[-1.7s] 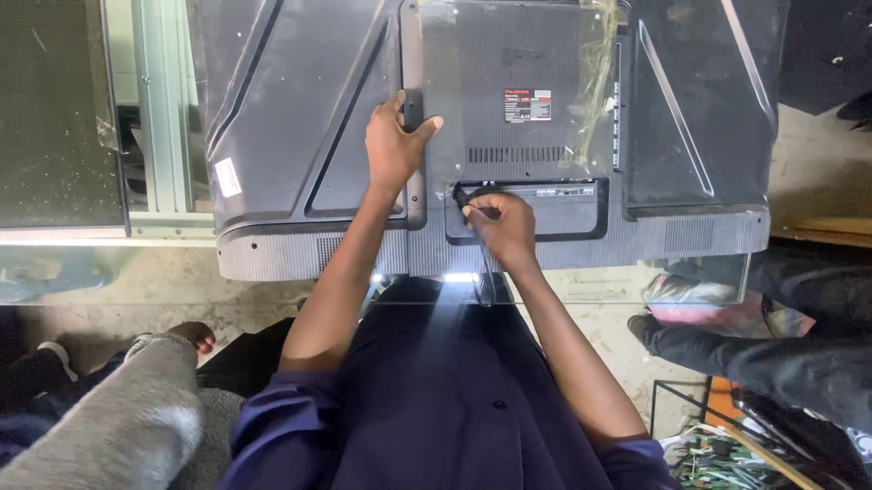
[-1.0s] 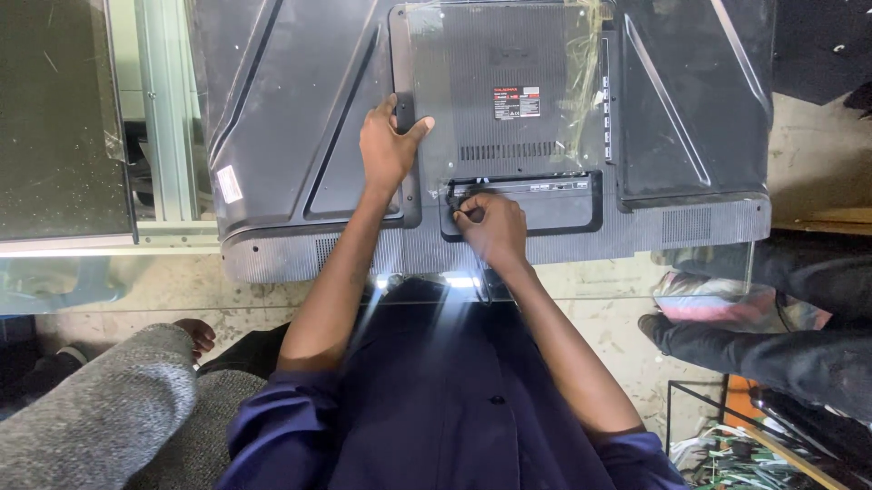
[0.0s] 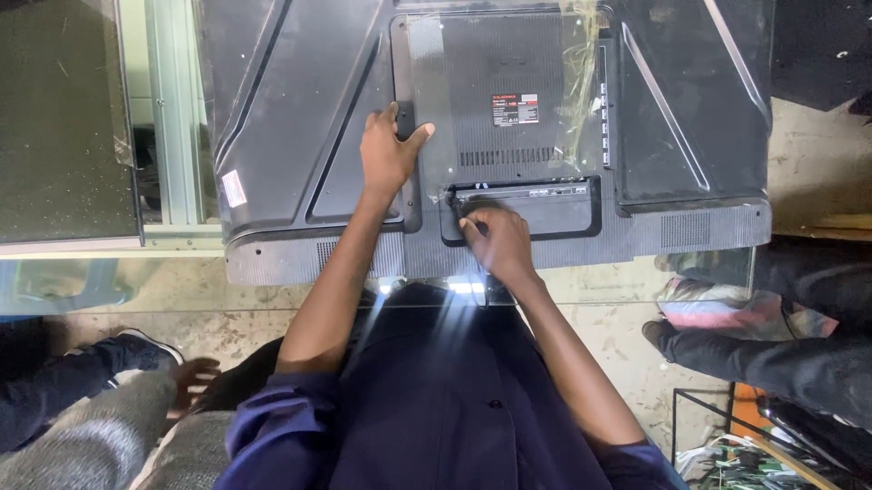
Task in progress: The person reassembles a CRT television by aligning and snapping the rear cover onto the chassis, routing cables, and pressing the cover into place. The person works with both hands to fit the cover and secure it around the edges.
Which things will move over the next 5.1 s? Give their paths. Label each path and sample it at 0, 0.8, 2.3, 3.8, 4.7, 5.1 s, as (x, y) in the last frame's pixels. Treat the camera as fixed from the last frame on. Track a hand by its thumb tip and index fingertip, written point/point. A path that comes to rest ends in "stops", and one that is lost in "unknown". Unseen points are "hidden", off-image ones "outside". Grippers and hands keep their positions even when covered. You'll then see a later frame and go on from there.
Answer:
black power cord: (470, 222) (469, 249) (462, 256) stops
left hand: (431, 129)/(396, 106) (431, 127)/(395, 103) (453, 141)/(404, 99) (468, 182)/(464, 166) (466, 181)/(464, 164) (478, 201)/(481, 190)
right hand: (461, 219)/(463, 232) (456, 197)/(462, 208) (635, 234)/(705, 206) (478, 187)/(488, 190) (500, 184)/(506, 184) (501, 184)/(505, 187)

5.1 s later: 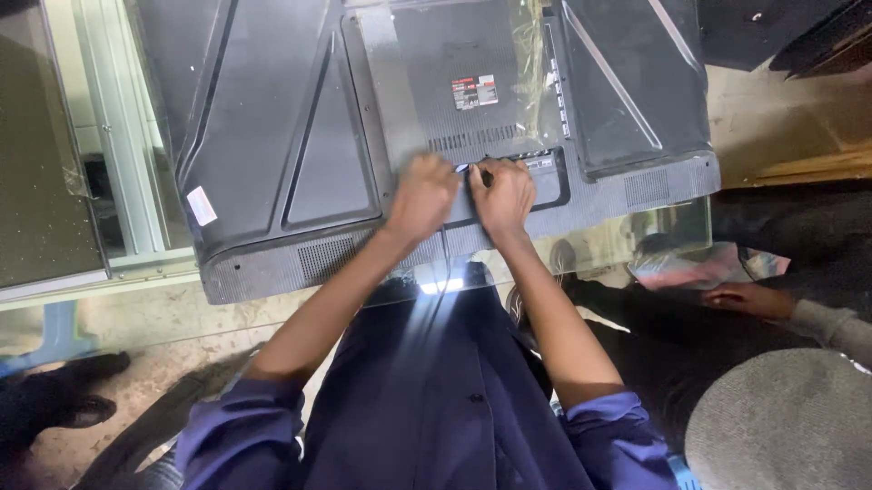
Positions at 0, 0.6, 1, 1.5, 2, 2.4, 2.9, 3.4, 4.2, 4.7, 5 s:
grey plastic TV rear cover: (471, 144) (480, 144) (483, 140) (487, 139) (485, 140) (487, 137) (490, 139) (483, 142) (471, 144) stops
left hand: (453, 187)/(455, 175) (471, 191)/(471, 165) (474, 196)/(475, 166) (480, 196)/(481, 164) (474, 199)/(476, 168) (477, 195)/(486, 166) (478, 195)/(487, 168) (487, 199)/(493, 165) (482, 202)/(481, 170) (476, 210)/(484, 165) (478, 208)/(489, 165)
right hand: (474, 166)/(477, 169) (505, 241)/(504, 190) (532, 234)/(524, 208) (541, 237)/(530, 207) (545, 234)/(537, 206) (543, 235)/(535, 205) (544, 235)/(538, 206) (549, 243)/(555, 226) (496, 269)/(498, 249) (540, 245)/(511, 232) (528, 245)/(501, 230)

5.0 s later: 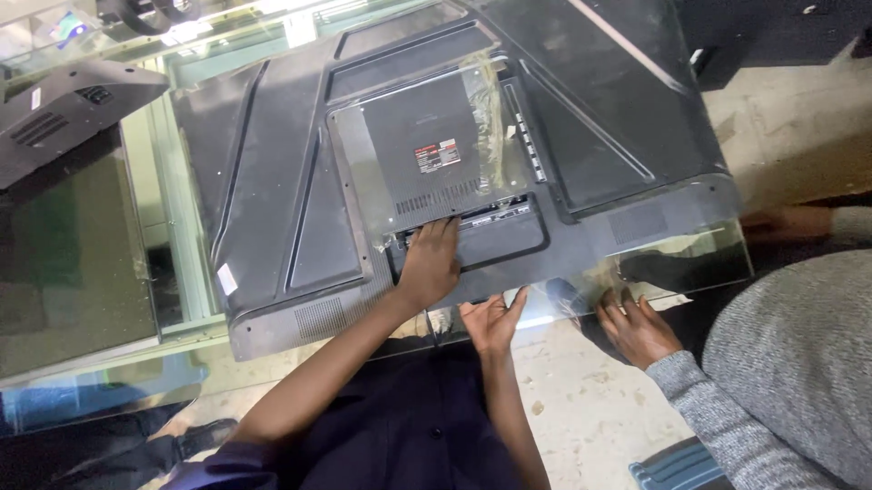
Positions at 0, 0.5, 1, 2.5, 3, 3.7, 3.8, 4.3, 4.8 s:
black power cord: (429, 324) (429, 324) (429, 324) (429, 324) (429, 324) (429, 324) (429, 324) (423, 294) (429, 289)
left hand: (451, 262)/(457, 220) (452, 261)/(458, 220) (475, 255)/(475, 218) (450, 255)/(456, 224) (450, 257)/(455, 224) (398, 305)/(394, 302) (385, 322)/(387, 327) (442, 335)/(433, 345) (432, 321)/(443, 312)
right hand: (524, 291)/(495, 277) (534, 292)/(496, 271) (526, 300)/(497, 249) (467, 312)/(471, 309) (477, 309)/(487, 314) (475, 334)/(468, 329) (465, 338)/(465, 337) (467, 255)/(450, 229) (469, 259)/(450, 225)

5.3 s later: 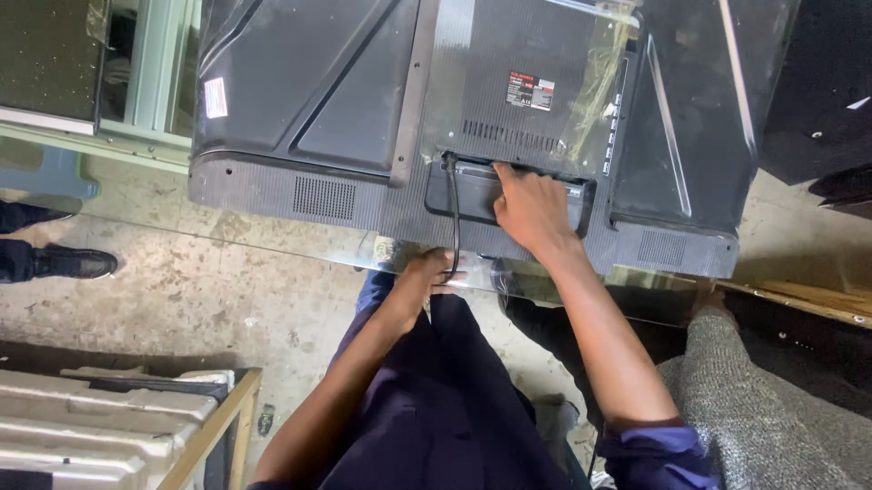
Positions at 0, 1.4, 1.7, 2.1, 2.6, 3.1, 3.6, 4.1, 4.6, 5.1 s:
black power cord: (454, 220) (445, 222) (455, 215) (453, 222) (453, 228) (457, 177) (432, 265) stops
left hand: (453, 257)/(457, 253) (443, 253)/(433, 263) (404, 208)/(406, 199) (398, 257)/(376, 175) (390, 241)/(391, 177) (438, 165)/(440, 120) (443, 165)/(448, 122) (458, 178)/(458, 144) (485, 193)/(505, 170) (482, 207)/(499, 173)
right hand: (503, 198)/(496, 171) (460, 165)/(476, 190) (452, 161)/(479, 181) (453, 164)/(481, 182) (453, 173)/(462, 185) (451, 173)/(462, 190) (510, 219)/(514, 207) (512, 202)/(534, 174) (543, 277)/(542, 270) (521, 269)/(526, 256)

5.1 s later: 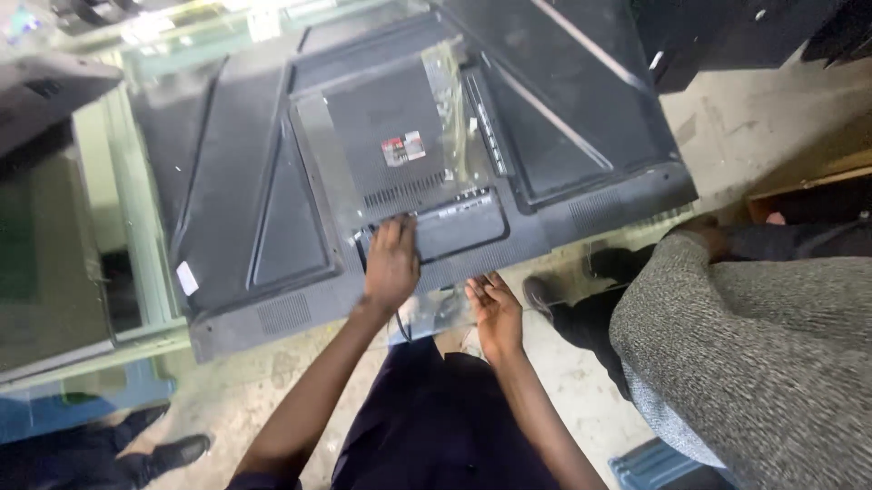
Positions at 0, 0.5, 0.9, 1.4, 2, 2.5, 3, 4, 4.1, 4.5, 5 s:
thin blue and white wire: hidden hidden hidden hidden (461, 291) (449, 295) (469, 299) (492, 306) (486, 300) (470, 298) (448, 313)
left hand: (413, 256)/(412, 223) (410, 253)/(408, 220) (407, 253)/(411, 224) (414, 259)/(409, 227) (415, 254)/(413, 221) (413, 255)/(413, 220) (417, 252)/(412, 220) (459, 309)/(462, 310) (461, 307)/(463, 310) (457, 308)/(462, 302) (441, 296)/(475, 261)
right hand: (486, 290)/(487, 276) (496, 283)/(492, 282) (486, 278)/(484, 281) (483, 277)/(481, 282) (506, 272)/(482, 275) (468, 300)/(469, 292) (483, 318)/(479, 307) (522, 305)/(521, 301) (492, 307)/(490, 300) (475, 294)/(467, 299) (445, 307)/(436, 299)

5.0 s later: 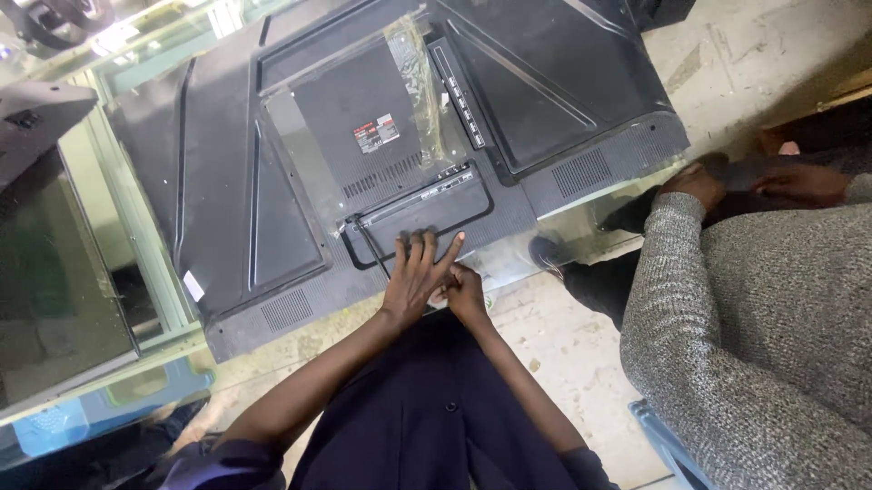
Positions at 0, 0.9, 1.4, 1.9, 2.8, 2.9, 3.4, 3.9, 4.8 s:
thin blue and white wire: (447, 283) (442, 278) (454, 273) (457, 263) hidden hidden hidden hidden hidden
left hand: (433, 270)/(460, 234) (436, 272)/(460, 233) (433, 266)/(459, 232) (427, 264)/(459, 235) (438, 268)/(448, 239) (440, 275)/(435, 252) (328, 261)/(319, 265) (321, 258)/(316, 262) (327, 258)/(317, 256)
right hand: (442, 278)/(432, 272) (448, 278)/(453, 289) (446, 267)/(453, 282) (461, 269)/(473, 263) (460, 263)/(454, 250) (410, 248)/(408, 239) (362, 228)/(362, 236) (358, 227)/(358, 224) (350, 222)/(354, 221)

